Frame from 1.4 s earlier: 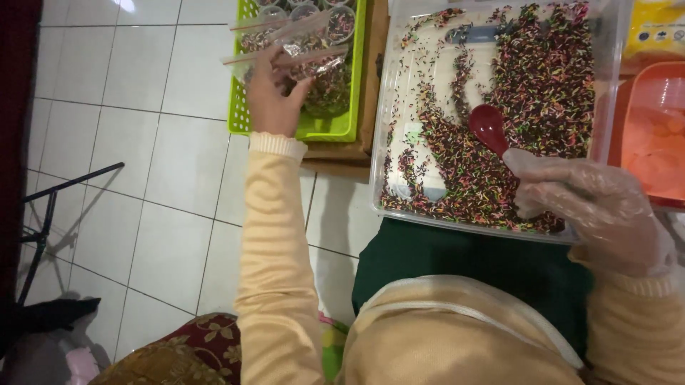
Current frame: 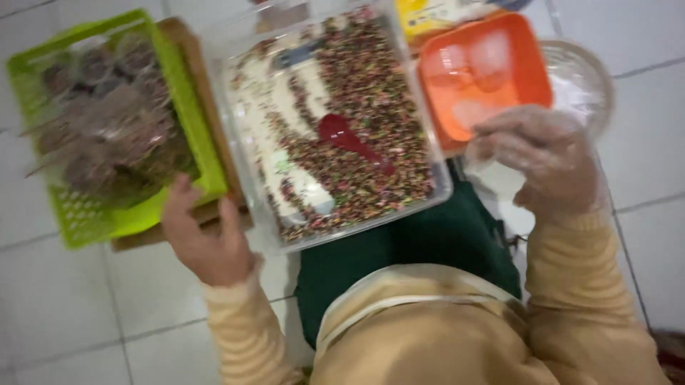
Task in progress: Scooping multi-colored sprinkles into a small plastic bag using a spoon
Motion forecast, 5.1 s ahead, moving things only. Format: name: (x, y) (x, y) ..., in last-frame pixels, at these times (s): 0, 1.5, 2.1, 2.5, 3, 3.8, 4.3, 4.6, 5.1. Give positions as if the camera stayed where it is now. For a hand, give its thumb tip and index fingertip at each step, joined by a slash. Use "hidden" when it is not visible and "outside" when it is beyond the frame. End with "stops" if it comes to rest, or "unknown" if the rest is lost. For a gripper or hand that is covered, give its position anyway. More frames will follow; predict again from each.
small clear zip bag: hidden hidden hidden hidden (545, 94) (582, 64) (609, 64) (583, 66) (492, 61)
left hand: (220, 196)/(200, 189) (316, 185)/(315, 186) (320, 180)/(315, 183) (319, 183)/(314, 184) (318, 185)/(316, 186) (478, 160)/(468, 137) (570, 94)/(568, 64) (563, 96)/(572, 64) (457, 56)/(449, 23)
right hand: (508, 212)/(479, 140) (552, 76)/(572, 67) (498, 86)/(501, 80) (521, 76)/(520, 80) (545, 63)/(543, 60) (625, 18)/(622, 9) (666, 19)/(662, 16) (583, 73)/(589, 75) (566, 41)/outside

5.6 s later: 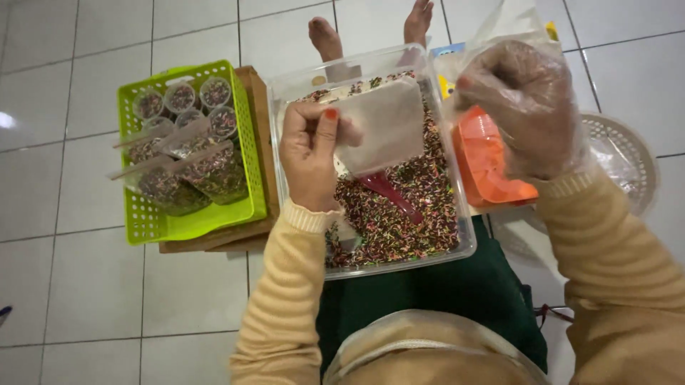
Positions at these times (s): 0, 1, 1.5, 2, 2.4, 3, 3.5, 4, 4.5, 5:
dark red plastic spoon: (387, 191) (387, 191) (387, 191) (387, 191) (387, 191) (387, 191) (387, 191) (376, 178) (393, 166) (398, 173)
small clear zip bag: (380, 126) (404, 120) (379, 158) (385, 207) (394, 208) (406, 226) (351, 208) (322, 195) (335, 195) (344, 196)
left hand: (333, 113)/(332, 120) (380, 178)/(381, 176) (375, 186)/(373, 187) (384, 225)/(370, 211) (430, 266)/(387, 194) (418, 241)/(398, 197) (373, 221)/(344, 186) (341, 210)/(303, 173) (347, 213)/(318, 176) (354, 217)/(327, 176)
right hand: (458, 74)/(457, 97) (453, 67)/(456, 83) (382, 196)/(410, 178) (408, 213)/(413, 213) (435, 207)/(430, 203) (424, 216)/(422, 212) (419, 189)/(424, 197) (390, 198)/(390, 188) (412, 157)/(401, 154) (417, 162)/(401, 160)

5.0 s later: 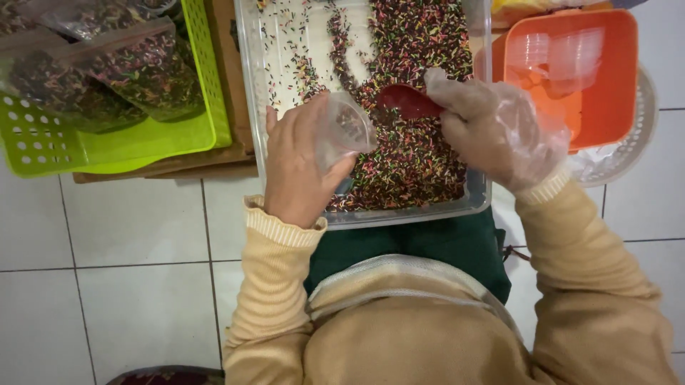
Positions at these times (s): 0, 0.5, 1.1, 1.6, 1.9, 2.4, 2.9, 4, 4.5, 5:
dark red plastic spoon: (412, 103) (389, 158) (415, 151) (395, 168) (428, 168) (427, 158) (428, 212) (440, 174) (428, 162) (442, 196)
left hand: (353, 157)/(324, 98) (360, 157)/(340, 98) (356, 158)/(344, 91) (361, 157)/(348, 94) (359, 156)/(345, 93) stops
right hand: (452, 93)/(427, 87) (437, 115)/(442, 100) (437, 133)/(443, 135) (453, 153)/(443, 128) (458, 153)/(451, 138) (447, 145)/(436, 127) (437, 166)/(432, 158) (457, 154)/(450, 151) (440, 143)/(432, 129) (451, 150)/(455, 153)

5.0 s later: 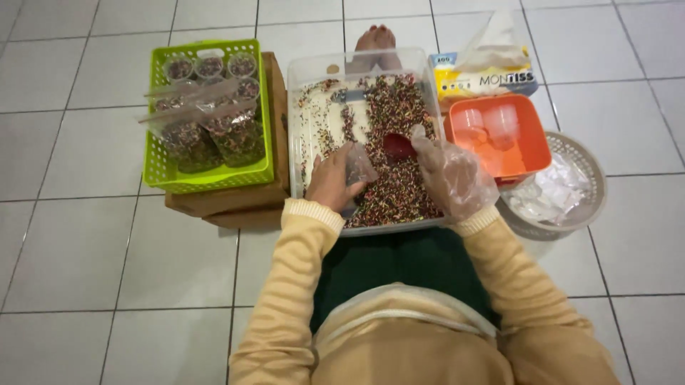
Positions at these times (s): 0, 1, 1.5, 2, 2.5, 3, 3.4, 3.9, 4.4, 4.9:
dark red plastic spoon: (400, 147) (407, 146) (400, 152) (401, 153) (386, 151) (396, 153) (383, 154) (401, 152) (411, 136) (408, 153)
right hand: (416, 151)/(421, 157) (440, 142)/(437, 147) (418, 148)/(413, 151) (424, 157)/(423, 155) (409, 144)/(399, 144) (413, 153)/(411, 151) (409, 148)/(403, 150) (417, 147)/(414, 151) (434, 131)/(435, 140) (428, 143)/(425, 154)

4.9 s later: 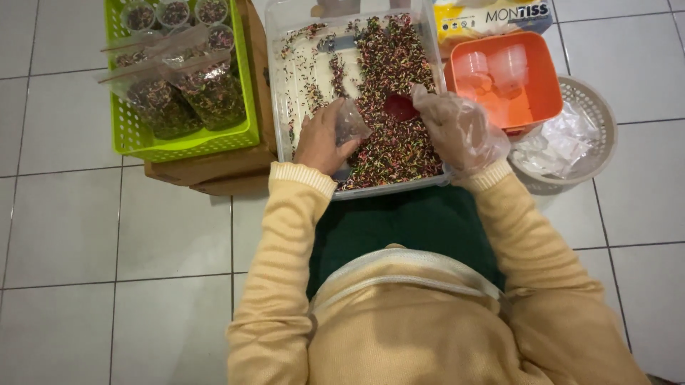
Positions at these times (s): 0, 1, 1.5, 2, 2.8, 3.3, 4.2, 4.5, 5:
dark red plastic spoon: (402, 107) (399, 106) (392, 108) (381, 105) (381, 105) (401, 112) (397, 109) (389, 101) (394, 109)
right hand: (424, 94)/(422, 107) (422, 93)/(409, 95) (421, 100)/(409, 104) (412, 95)/(403, 105) (416, 98)/(404, 103) (420, 102)/(411, 99) (412, 104)/(402, 99) (415, 97)/(399, 97) (417, 100)/(406, 94)

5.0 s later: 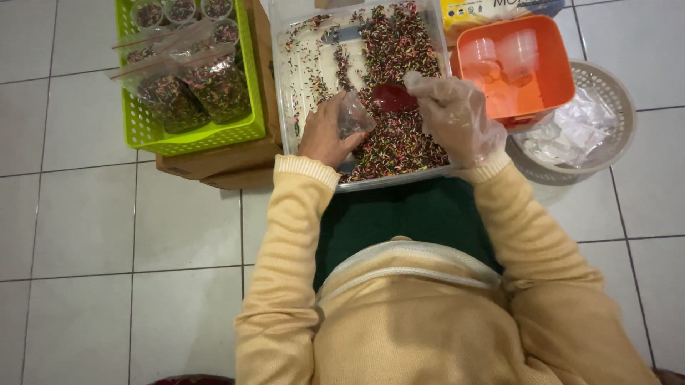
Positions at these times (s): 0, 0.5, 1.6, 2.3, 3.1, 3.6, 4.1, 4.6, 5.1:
dark red plastic spoon: (396, 98) (393, 99) (400, 100) (378, 88) (378, 96) (399, 104) (392, 94) (381, 97) (401, 105)
left hand: (363, 139)/(343, 94) (363, 138)/(344, 93) (361, 135)/(344, 94) (352, 129)/(351, 90) (361, 133)/(352, 101) stops
right hand: (420, 89)/(407, 83) (415, 90)/(407, 95) (426, 91)/(415, 87) (406, 86)/(395, 75) (409, 92)/(406, 91) (428, 99)/(411, 91) (422, 92)/(409, 93) (414, 90)/(396, 92) (428, 97)/(414, 96)

